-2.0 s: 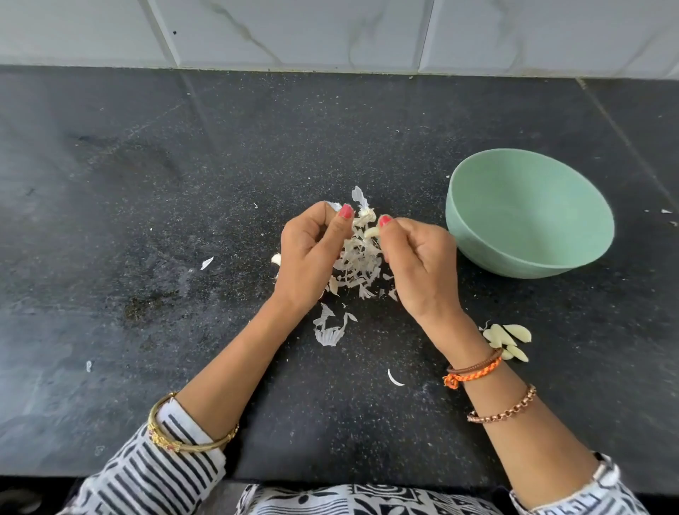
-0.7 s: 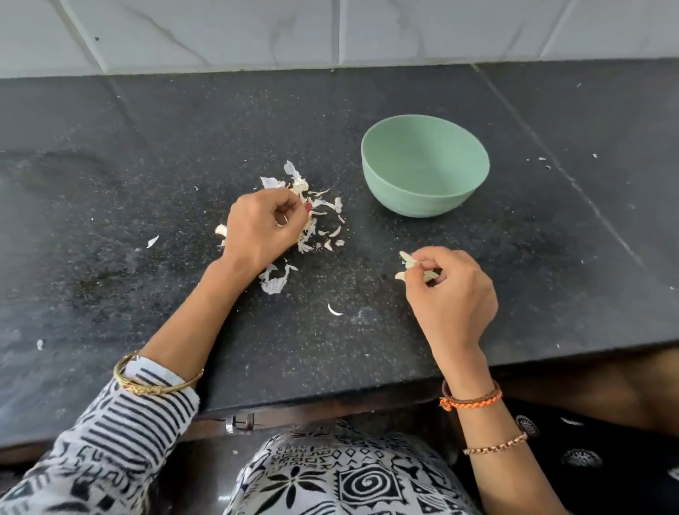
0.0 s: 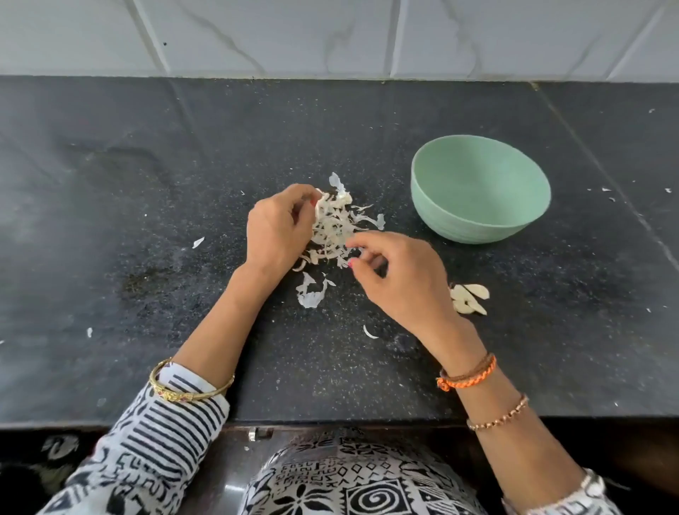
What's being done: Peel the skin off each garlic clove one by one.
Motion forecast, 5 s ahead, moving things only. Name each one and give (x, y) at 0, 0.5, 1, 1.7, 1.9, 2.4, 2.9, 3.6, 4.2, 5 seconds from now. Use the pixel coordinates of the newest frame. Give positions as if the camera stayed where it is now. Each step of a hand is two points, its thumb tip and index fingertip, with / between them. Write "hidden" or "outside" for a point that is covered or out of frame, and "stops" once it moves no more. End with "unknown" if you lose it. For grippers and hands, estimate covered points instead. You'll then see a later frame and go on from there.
small garlic clove: hidden hidden hidden (343, 198) (340, 199) (338, 202) (345, 201) (343, 205) (327, 211) (343, 202)
left hand: (303, 198)/(316, 195) (292, 187)/(303, 185) (303, 190)/(307, 180) (339, 200)/(338, 190) (340, 200)/(341, 191) (341, 193)/(336, 191) (342, 196)/(347, 187) (342, 203)/(346, 205) (332, 215)/(327, 215) (341, 203)/(344, 191)
right hand: (349, 253)/(341, 237) (298, 251)/(299, 234) (334, 214)/(321, 209) (350, 198)/(349, 185) (347, 201)/(344, 189) (345, 205)/(339, 192) (352, 202)/(349, 186) (348, 206)/(345, 198) (325, 219)/(324, 211) (348, 208)/(344, 199)

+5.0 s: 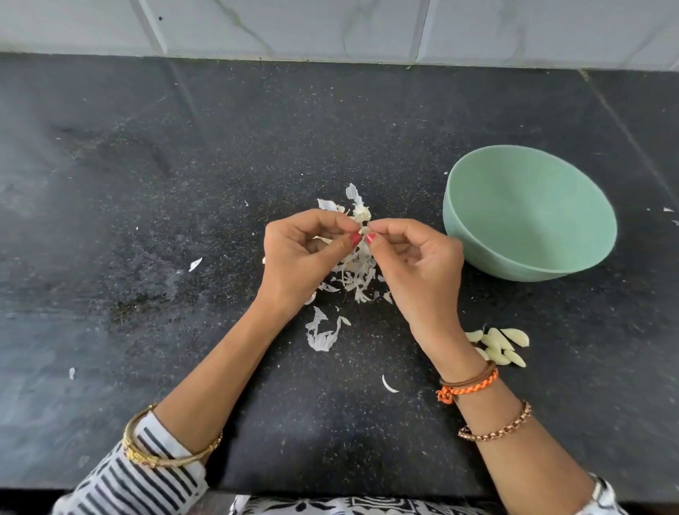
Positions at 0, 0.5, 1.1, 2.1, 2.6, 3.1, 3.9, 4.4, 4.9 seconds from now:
left hand: (362, 232)/(366, 221) (362, 230)/(343, 205) (355, 236)/(340, 207) (364, 234)/(359, 219) (364, 235)/(367, 216) (361, 238)/(354, 225) (350, 241)/(334, 232) (352, 242)/(339, 233) (365, 229)/(369, 232)
right hand: (369, 234)/(364, 224) (368, 234)/(365, 226) (368, 242)/(364, 231) (369, 238)/(365, 226) (368, 237)/(368, 226) (364, 243)/(362, 228) (355, 248)/(359, 241) (358, 247)/(362, 244) (369, 236)/(364, 228)

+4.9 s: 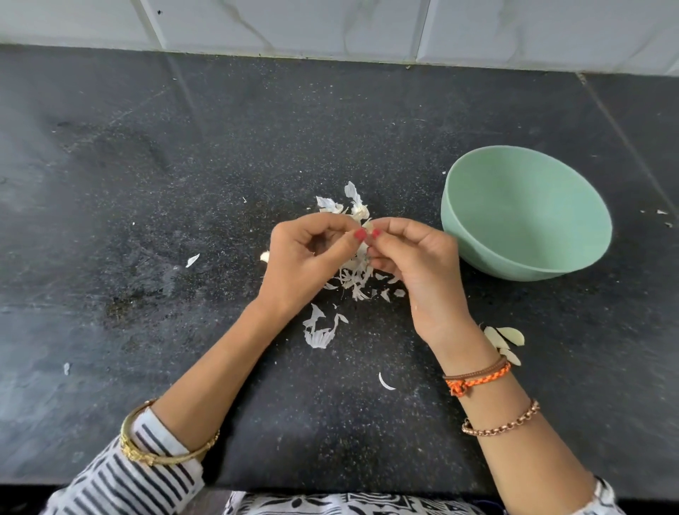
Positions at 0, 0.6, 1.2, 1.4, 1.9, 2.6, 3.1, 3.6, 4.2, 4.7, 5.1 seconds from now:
small garlic clove: (367, 229) (360, 237) (356, 235) (361, 230) (370, 231) (366, 236) (369, 237) (359, 247) (354, 247) (369, 233) (349, 221)
left hand: (364, 227)/(368, 229) (353, 238)/(364, 238) (344, 238)/(338, 244) (340, 238)/(334, 249) (352, 233)/(353, 240) (356, 232)/(364, 229) (356, 235)/(367, 230) (349, 238)/(357, 244) (338, 219)/(349, 230) (380, 240)/(366, 231) (347, 220)/(358, 226)
right hand: (368, 234)/(363, 226) (365, 237)/(359, 225) (357, 241)/(354, 231) (355, 240)/(354, 232) (381, 229)/(366, 213) (376, 226)/(372, 233) (374, 229)/(377, 240) (363, 237)/(365, 244) (356, 242)/(359, 241) (376, 224)/(369, 231) (381, 224)/(374, 232)

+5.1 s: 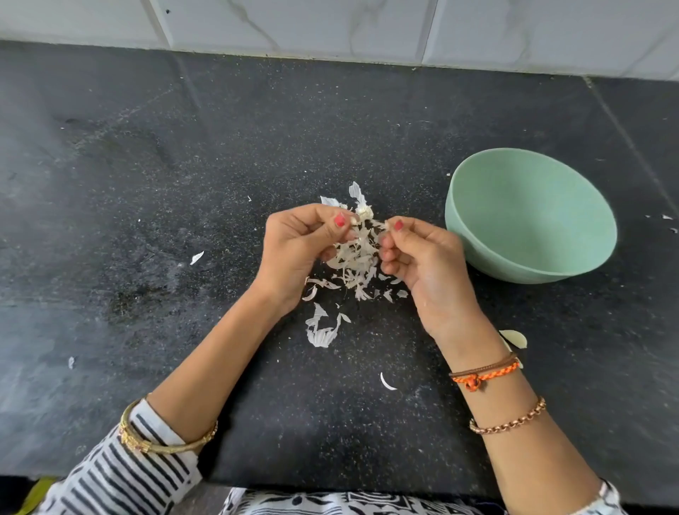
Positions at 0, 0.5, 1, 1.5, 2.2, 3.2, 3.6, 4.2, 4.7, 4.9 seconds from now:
small garlic clove: (353, 221) (356, 219) (364, 233) (372, 235) (359, 234) (500, 322) (513, 342) hidden hidden hidden
left hand: (351, 220)/(363, 226) (353, 222)/(357, 218) (362, 231)/(370, 238) (356, 218)/(367, 215) (350, 214)/(352, 213) (365, 245)/(371, 234) (358, 241)/(362, 237) (332, 230)/(344, 216) (294, 220)/(312, 199) (287, 219)/(307, 198)
right hand: (385, 225)/(378, 233) (358, 239)/(373, 233) (365, 235)/(362, 233) (371, 235)/(366, 229) (366, 234)/(359, 234) (506, 326)/(499, 315) (522, 346)/(501, 323) (415, 274)/(410, 248) (370, 235)/(353, 189) (359, 230)/(339, 202)

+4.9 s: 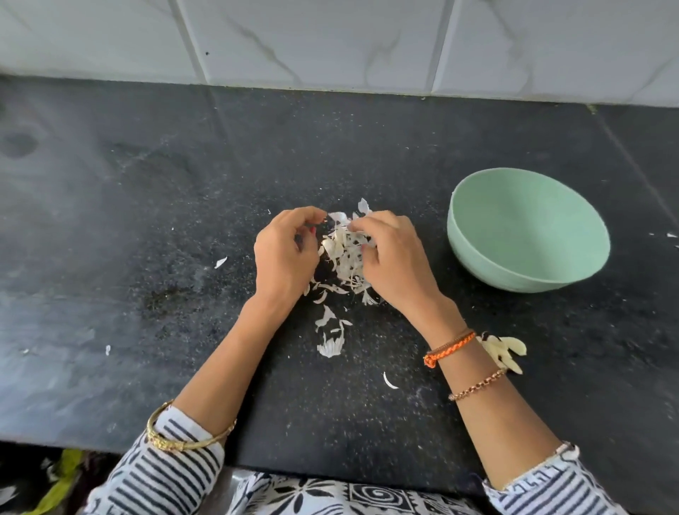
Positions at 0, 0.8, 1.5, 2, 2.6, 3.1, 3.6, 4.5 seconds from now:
plump garlic clove: hidden (350, 250) (360, 238) (357, 233) (355, 232) (351, 233) (356, 226) (355, 233)
left hand: (302, 230)/(320, 210) (331, 244)/(333, 240) (325, 222)/(337, 225) (347, 229)/(352, 229) (347, 227)/(352, 230) (345, 231)/(355, 229) (340, 225)/(348, 235) (351, 240)/(354, 242)
right hand: (367, 240)/(350, 215) (344, 252)/(345, 241) (372, 235)/(355, 222) (371, 240)/(362, 230) (366, 231)/(359, 219) (358, 233)/(359, 228) (355, 222)/(351, 217) (368, 233)/(355, 219)

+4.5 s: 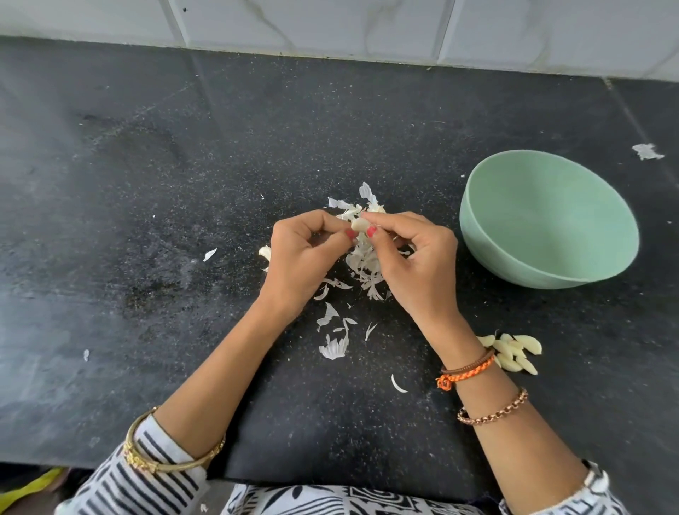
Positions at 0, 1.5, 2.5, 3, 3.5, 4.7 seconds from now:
plump garlic clove: (360, 224) (365, 217) (362, 244) (360, 236) (368, 222) (357, 238)
left hand: (356, 232)/(360, 235) (349, 213)/(343, 221) (354, 236)/(360, 237) (354, 219)/(362, 224) (372, 224)/(380, 218) (347, 236)/(350, 249)
right hand: (374, 224)/(360, 208) (373, 218)/(365, 204) (374, 222)/(368, 237) (374, 213)/(358, 212) (379, 216)/(370, 207) (360, 231)/(356, 232)

